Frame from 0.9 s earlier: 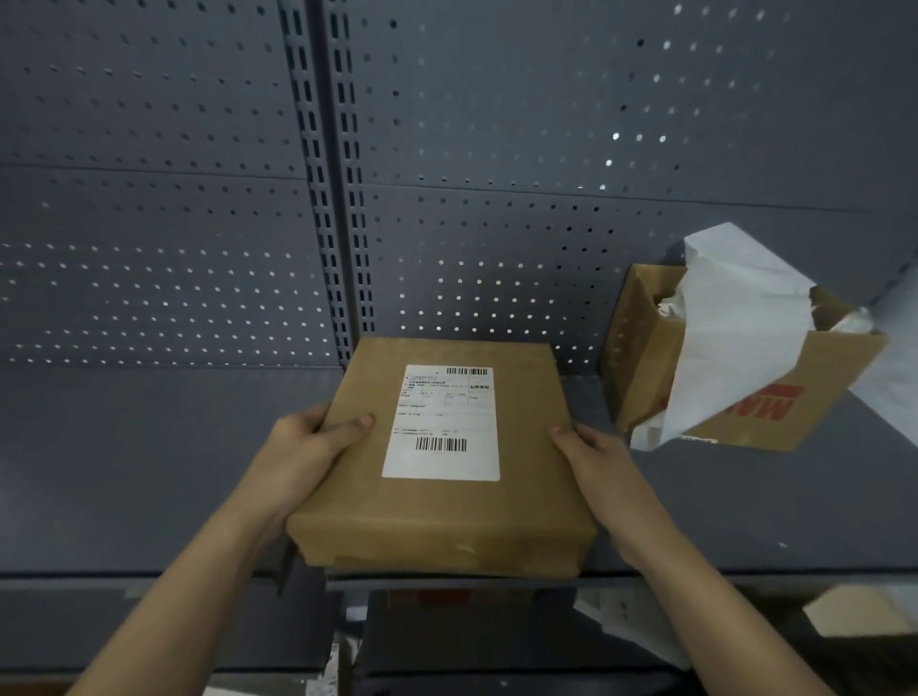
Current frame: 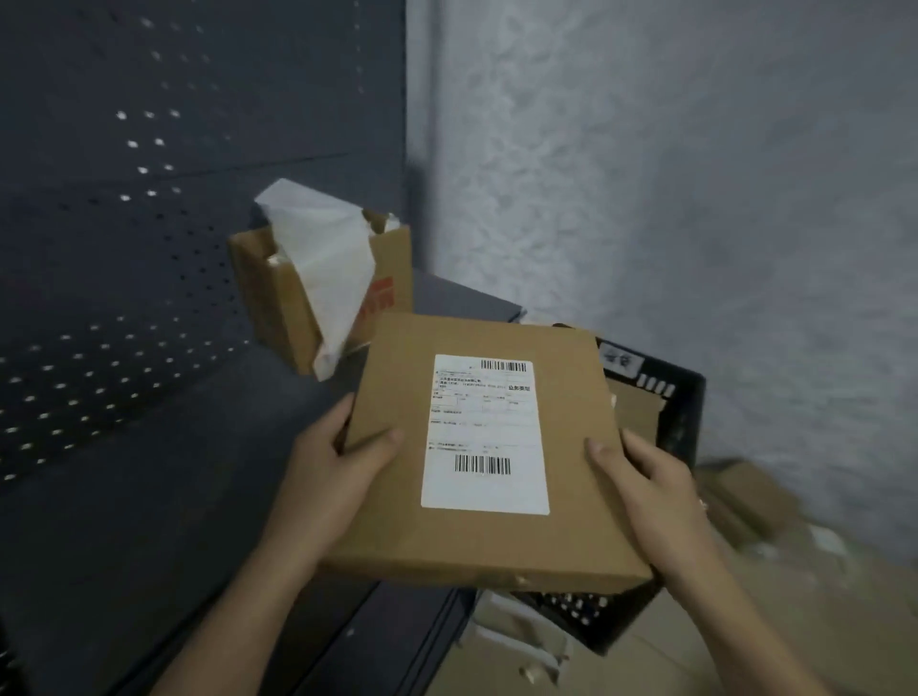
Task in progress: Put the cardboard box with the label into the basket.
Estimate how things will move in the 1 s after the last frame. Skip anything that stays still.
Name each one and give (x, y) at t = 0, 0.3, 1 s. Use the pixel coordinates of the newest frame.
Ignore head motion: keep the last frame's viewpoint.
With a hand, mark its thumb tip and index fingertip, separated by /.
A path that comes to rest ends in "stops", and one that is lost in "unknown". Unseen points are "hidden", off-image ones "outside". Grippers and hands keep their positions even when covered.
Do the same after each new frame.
flat cardboard box with white shipping label: (485, 448) (601, 406) (592, 383)
left hand: (399, 430)/(401, 395) (541, 376)/(541, 351) (552, 361)/(549, 353)
right hand: (595, 439)/(579, 433) (694, 413)/(678, 407) (652, 390)/(646, 397)

